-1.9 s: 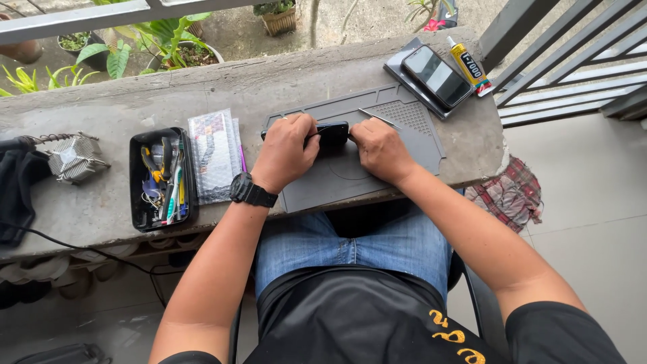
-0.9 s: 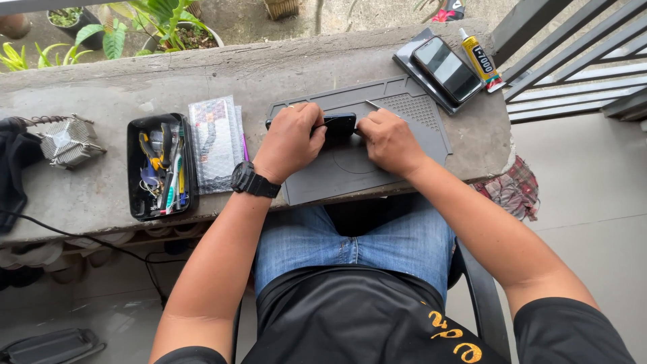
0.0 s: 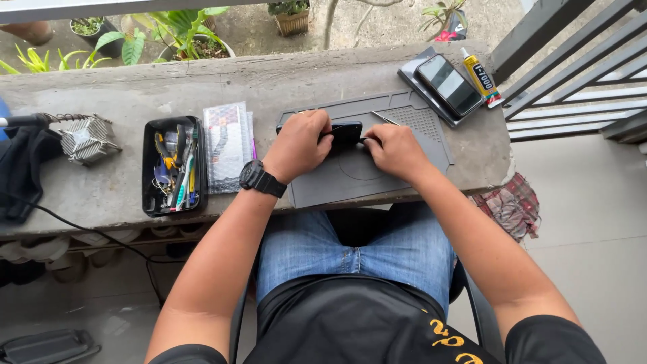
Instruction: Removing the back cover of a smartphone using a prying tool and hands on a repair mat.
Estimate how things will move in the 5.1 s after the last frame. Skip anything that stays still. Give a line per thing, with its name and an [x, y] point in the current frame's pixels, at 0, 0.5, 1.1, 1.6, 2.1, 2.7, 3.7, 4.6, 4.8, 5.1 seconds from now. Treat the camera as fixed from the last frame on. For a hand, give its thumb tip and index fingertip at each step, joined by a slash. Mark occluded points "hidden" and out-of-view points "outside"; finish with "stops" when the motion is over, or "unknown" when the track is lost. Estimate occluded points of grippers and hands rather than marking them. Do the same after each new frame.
black smartphone body: [338, 132] [337, 129] [338, 105] [329, 114] [325, 121] [325, 118] [328, 122] [334, 109] [338, 110] [335, 135]
black phone back cover: [340, 134] [339, 131] [338, 105] [329, 114] [325, 121] [325, 118] [328, 122] [332, 107] [336, 108] [338, 123]
blue plastic prying pick: [362, 141] [367, 121] [375, 91] hidden hidden [351, 100] hidden [353, 111] [357, 110] [362, 121]
left hand: [330, 137]/[322, 136] [329, 132]/[322, 129] [327, 99]/[319, 98] [317, 112]/[307, 117] [316, 118]/[305, 123] [323, 116]/[305, 117] [345, 84]/[324, 98] [355, 125]/[320, 63] [359, 125]/[329, 61] [353, 124]/[354, 98]
right hand: [367, 140]/[367, 141] [360, 139]/[365, 141] [381, 89]/[379, 95] [362, 84]/[377, 90] [347, 95]/[362, 101] [354, 97]/[358, 111] [354, 97]/[360, 109] [360, 98]/[359, 118] [364, 99]/[357, 114] [367, 113]/[364, 126]

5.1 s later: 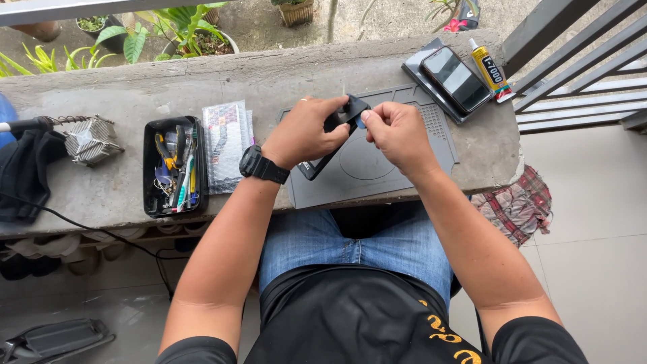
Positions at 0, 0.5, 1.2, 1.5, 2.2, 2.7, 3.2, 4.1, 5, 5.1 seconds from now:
black smartphone body: [334, 136] [351, 142] [353, 142] [353, 142] [352, 143] [353, 158] stops
black phone back cover: [337, 123] [351, 139] [353, 139] [353, 138] [351, 140] [352, 153] stops
blue plastic prying pick: [361, 122] [380, 144] [370, 134] hidden hidden hidden hidden [371, 134] [368, 129] [368, 129]
left hand: [352, 125]/[353, 97] [339, 140]/[336, 144] [339, 140]/[336, 145] [339, 138]/[336, 144] [334, 138]/[338, 136] [337, 156]/[336, 156] [336, 148]/[334, 155] [337, 156]/[335, 162] stops
right hand: [367, 114]/[363, 127] [388, 141]/[385, 146] [378, 130]/[371, 133] [375, 131]/[369, 136] [366, 130]/[364, 132] [371, 146]/[367, 149] [369, 139]/[364, 144] [376, 136]/[370, 125] [371, 145]/[369, 149] [369, 145]/[366, 149]

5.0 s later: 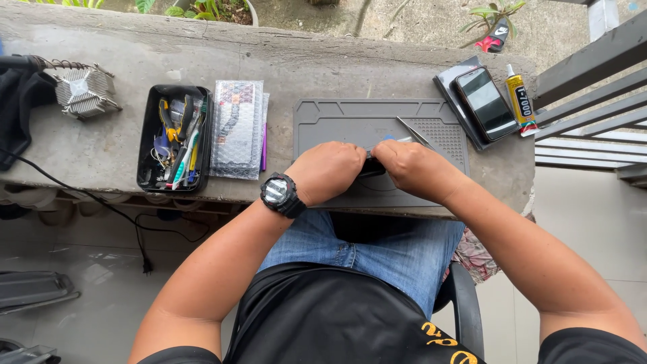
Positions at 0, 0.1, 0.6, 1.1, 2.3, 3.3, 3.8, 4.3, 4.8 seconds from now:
black smartphone body: [369, 167] [369, 167] [370, 167] [370, 166] [366, 163] [341, 171] [339, 172] stops
black phone back cover: [369, 160] [369, 160] [370, 159] [370, 160] [367, 154] [334, 151] [334, 148] [336, 149] [333, 144]
left hand: [351, 161]/[346, 168] [352, 160]/[346, 167] [352, 160]/[348, 166] [351, 161]/[348, 165] [349, 154]/[348, 155] [348, 176]/[359, 169] [348, 178]/[359, 173] [347, 183]/[360, 176] [348, 184]/[358, 178]
right hand: [388, 156]/[386, 159] [387, 156]/[383, 159] [378, 155]/[380, 155] [379, 158]/[380, 152] [377, 150]/[374, 147] [375, 147]/[373, 149] stops

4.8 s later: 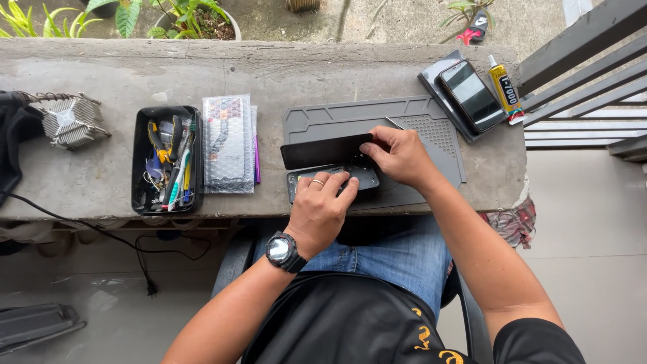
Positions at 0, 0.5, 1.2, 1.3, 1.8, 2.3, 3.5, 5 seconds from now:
black phone back cover: [327, 151] [327, 154] [327, 151] [327, 150] [327, 151] [326, 151] [325, 150] [328, 126]
right hand: [366, 146]/[365, 148] [383, 158]/[382, 155] [376, 158]/[377, 162] [377, 156]/[377, 162] [404, 131]/[395, 155] [385, 113]/[380, 118] [361, 152]/[359, 150] [370, 130]/[366, 131]

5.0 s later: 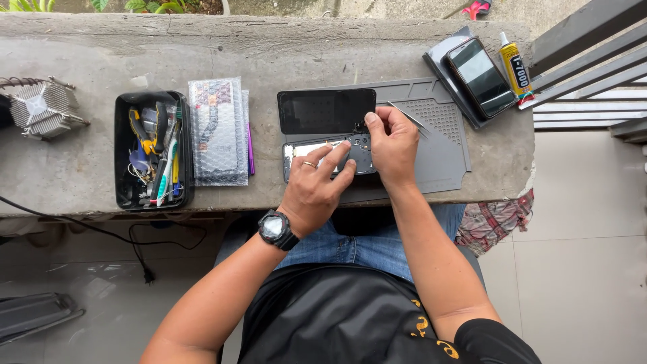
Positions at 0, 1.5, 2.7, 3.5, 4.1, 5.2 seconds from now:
black smartphone body: [330, 159] [335, 177] [359, 167] stops
black phone back cover: [327, 111] [407, 50] [346, 147] [319, 158] [314, 157] [336, 155]
left hand: [341, 171]/[352, 163] [341, 203]/[321, 159] [291, 131]/[309, 124] [327, 146]/[325, 136] [323, 142]/[322, 135] [343, 145]/[345, 137]
right hand: [372, 116]/[367, 117] [425, 86]/[417, 104] [400, 111]/[390, 137] [347, 112]/[345, 114] [347, 113]/[340, 108] [369, 114]/[363, 114]

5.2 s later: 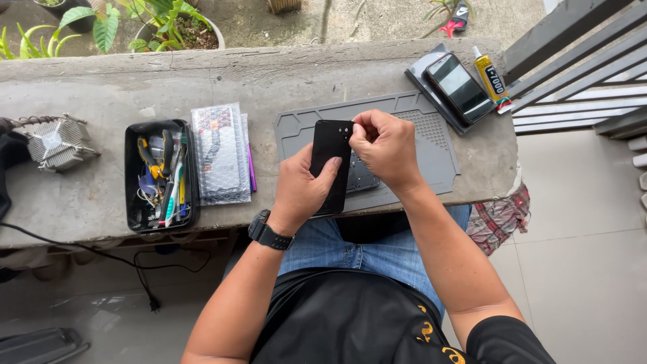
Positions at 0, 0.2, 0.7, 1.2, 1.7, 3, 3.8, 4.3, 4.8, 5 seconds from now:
black phone back cover: [331, 167] [322, 169] [308, 169] [303, 167] [299, 165] [339, 178] [344, 180] [324, 186] stops
left hand: [336, 156]/[337, 149] [326, 159]/[326, 151] [314, 158]/[312, 152] [309, 149]/[308, 145] [303, 147]/[303, 142] [345, 162]/[346, 157] [346, 170]/[354, 162] [325, 177]/[333, 170] [334, 173]/[336, 169] [336, 173]/[339, 169]
right hand: [358, 127]/[352, 128] [348, 127]/[341, 127] [333, 121]/[329, 126] [351, 110]/[344, 120] [323, 131]/[318, 128] [362, 142]/[360, 145] [366, 152]/[371, 153] [347, 158]/[355, 162] [356, 153]/[355, 160] [354, 156]/[353, 158]

